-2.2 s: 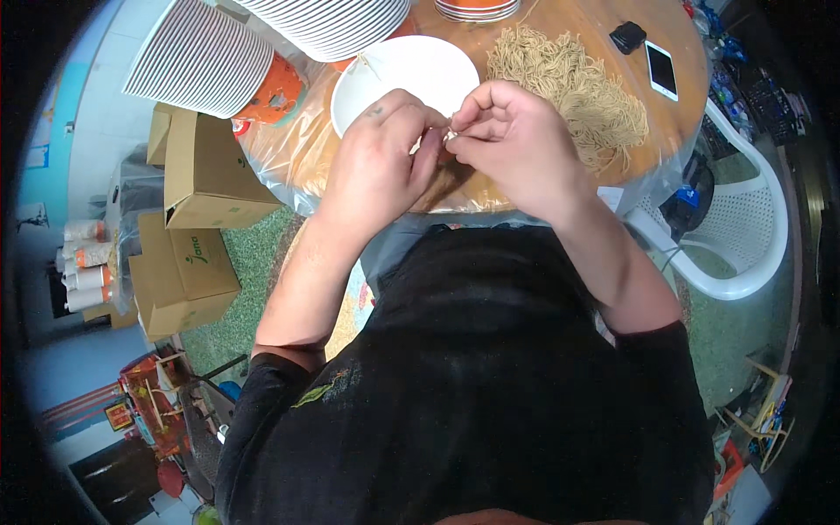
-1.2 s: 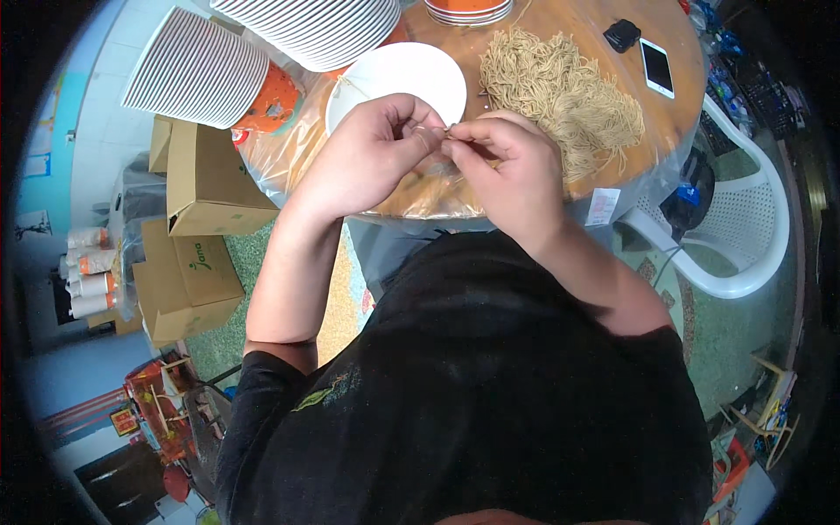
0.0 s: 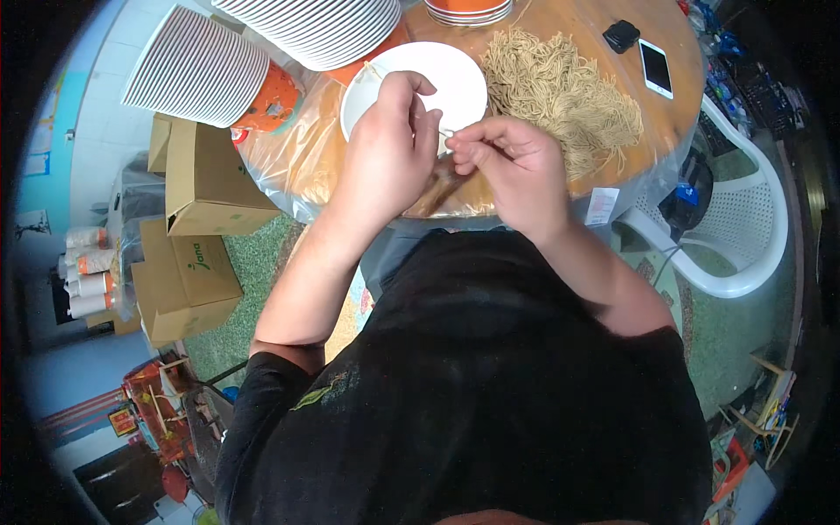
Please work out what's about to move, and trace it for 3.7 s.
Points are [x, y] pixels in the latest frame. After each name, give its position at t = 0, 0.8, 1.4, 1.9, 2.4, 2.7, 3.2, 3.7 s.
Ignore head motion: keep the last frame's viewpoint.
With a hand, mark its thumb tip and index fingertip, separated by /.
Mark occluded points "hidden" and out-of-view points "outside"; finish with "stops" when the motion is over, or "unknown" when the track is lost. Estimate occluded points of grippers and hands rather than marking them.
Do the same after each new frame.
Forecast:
orange paper bucket with white inside: [423, 94] [409, 75] [410, 81] [406, 85] [406, 88] [407, 90] [399, 86] [408, 109]
piece of tan twine: [444, 133] [471, 120] [470, 128] [468, 135] [465, 136] [474, 136] [470, 144] [486, 142]
left hand: [437, 113]/[425, 92] [453, 114]/[472, 105] [468, 143]/[476, 103] [469, 142]/[473, 114] [467, 139]/[476, 119] [463, 130]/[475, 124] [451, 127]/[453, 127] [461, 194]/[447, 158]
right hand: [461, 144]/[454, 134] [463, 137]/[455, 132] [483, 128]/[473, 129] [484, 145]/[478, 138] [487, 137]/[489, 133] [487, 140]/[489, 136] [485, 148]/[496, 145] [500, 140]/[509, 134]

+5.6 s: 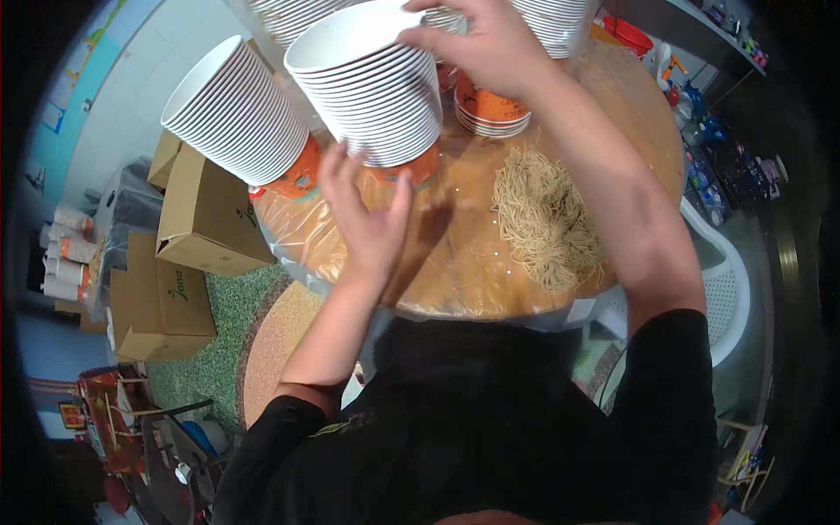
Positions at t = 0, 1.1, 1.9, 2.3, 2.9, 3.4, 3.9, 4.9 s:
orange paper bucket with white inside: [357, 37] [346, 36] [467, 124] [425, 244] [417, 227] stops
piece of tan twine: hidden hidden hidden hidden hidden [510, 270] [495, 318] [448, 323]
left hand: [413, 175]/[368, 144] [399, 117]/[323, 65] [390, 269]/[310, 238] [439, 301]/[439, 291] [427, 283]/[429, 274] [476, 330]/[476, 315] [485, 324]/[487, 316] [443, 326]/[440, 331]
right hand: [414, 38]/[426, 13] [356, 62]/[362, 51] [538, 206]/[551, 195] [472, 285]/[476, 275] [525, 238]/[529, 232] [508, 280]/[508, 278] [510, 315]/[515, 312] [454, 328]/[455, 319]

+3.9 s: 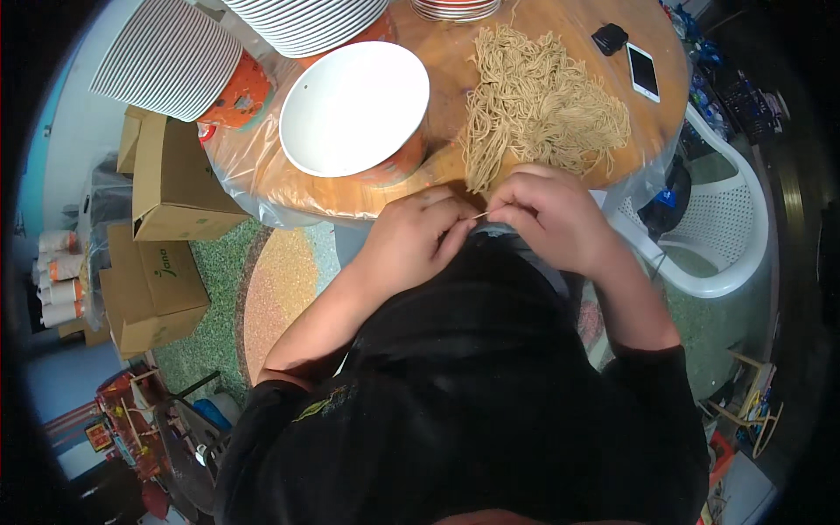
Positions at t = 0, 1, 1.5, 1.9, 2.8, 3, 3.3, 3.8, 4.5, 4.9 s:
orange paper bucket with white inside: [358, 114] [358, 114] [358, 114] [358, 114] [358, 114] [358, 114] [358, 114] [358, 114] [368, 84] [366, 82]
piece of tan twine: [480, 215] [419, 227] [427, 215] [435, 232] [426, 217] [430, 220] [442, 218] [447, 218] [420, 136] [416, 134]
left hand: [468, 225]/[470, 215] [414, 232]/[411, 240] [426, 233]/[416, 208] [415, 229]/[409, 228] [421, 227]/[416, 221] [427, 224]/[420, 215] [418, 216]/[413, 216] [423, 220]/[415, 221] [399, 126]/[406, 121] [399, 125]/[406, 123]
right hand: [499, 209]/[504, 204] [426, 231]/[426, 219] [441, 214]/[445, 213] [438, 241]/[437, 192] [438, 219]/[444, 215] [436, 219]/[441, 216] [429, 227]/[433, 218] [436, 223]/[441, 216] [422, 144]/[431, 138] [416, 142]/[424, 136]

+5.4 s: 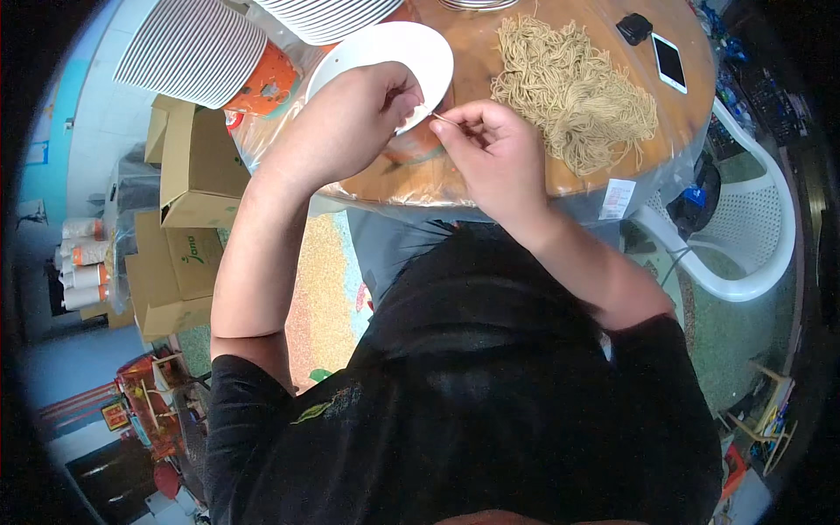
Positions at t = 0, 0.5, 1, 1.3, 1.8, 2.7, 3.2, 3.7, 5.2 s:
piece of tan twine: [438, 117] [441, 116] [422, 114] [441, 127] [434, 103] [429, 101] [431, 102] [427, 104] [434, 109]
left hand: [411, 101]/[404, 99] [435, 113]/[423, 124] [416, 100]/[413, 95] [410, 105]/[413, 100] [424, 114]/[421, 87] [431, 107]/[427, 105] [424, 115]/[417, 112] [422, 114]/[419, 112] [407, 147]/[408, 137]
right hand: [437, 125]/[443, 125] [438, 124]/[442, 122] [425, 129]/[429, 129] [461, 134]/[462, 131] [447, 83]/[457, 74] [439, 129]/[445, 107] [440, 126]/[442, 104] [436, 124]/[442, 115] [451, 84]/[457, 83]

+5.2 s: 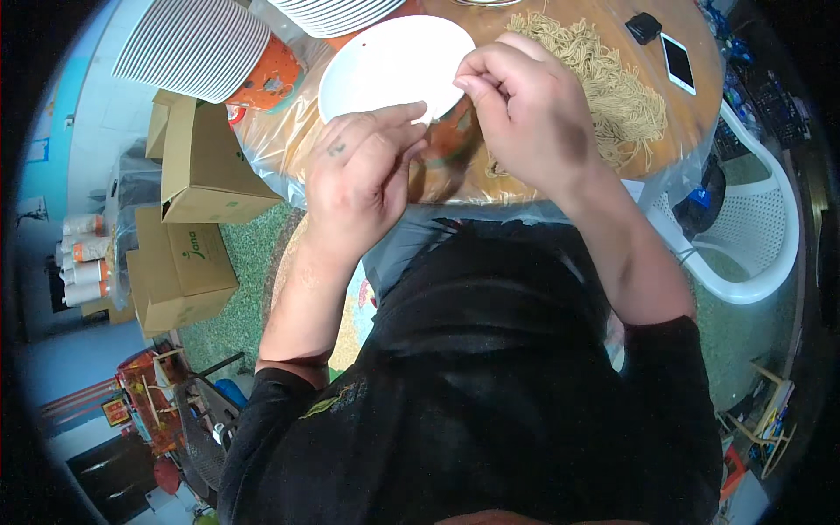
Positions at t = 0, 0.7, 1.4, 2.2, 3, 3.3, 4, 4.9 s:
orange paper bucket with white inside: [396, 76] [406, 58] [418, 68] [429, 70] [430, 72] [422, 72] stops
piece of tan twine: [444, 105] [440, 99] [488, 60] [435, 80] [440, 95] [454, 92] [445, 121] [449, 118]
left hand: [415, 143]/[416, 133] [453, 109]/[443, 101] [434, 135]/[427, 132] [449, 105]/[444, 108] [433, 86]/[440, 80] [423, 99]/[439, 83] [436, 124]/[443, 83] [434, 119]/[440, 106]
right hand: [462, 79]/[468, 79] [452, 95]/[450, 85] outside [448, 157]/[446, 148] [456, 124]/[453, 116] [454, 117]/[465, 94] [453, 126]/[469, 88] [458, 111]/[480, 93]

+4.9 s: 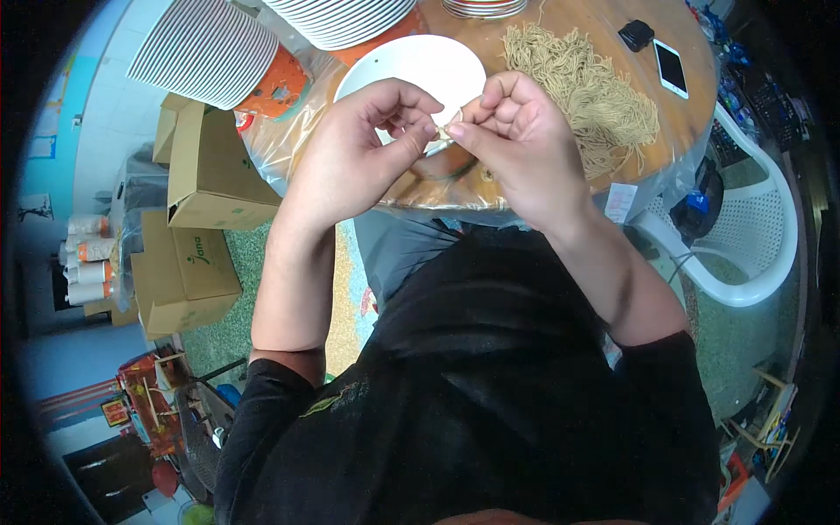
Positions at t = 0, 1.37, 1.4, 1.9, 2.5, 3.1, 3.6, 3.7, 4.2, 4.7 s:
piece of tan twine: [446, 126] [448, 125] [448, 125] [453, 121] [444, 117] [454, 118] [475, 149] [483, 154] [467, 149] [474, 126]
left hand: [433, 126]/[438, 115] [432, 123]/[440, 101] [433, 123]/[441, 101] [433, 113]/[436, 106] [432, 111]/[446, 105] [440, 121]/[447, 100] [424, 121]/[439, 101] [426, 126]/[442, 107] [448, 142]/[456, 114] [458, 144]/[448, 136]
right hand: [454, 119]/[475, 102] [457, 124]/[482, 109] [459, 122]/[483, 107] [463, 116]/[485, 104] [457, 124]/[477, 114] [457, 124]/[479, 114] [500, 168]/[530, 146] [513, 175]/[536, 154] [483, 177]/[483, 159] [477, 153]/[493, 116]

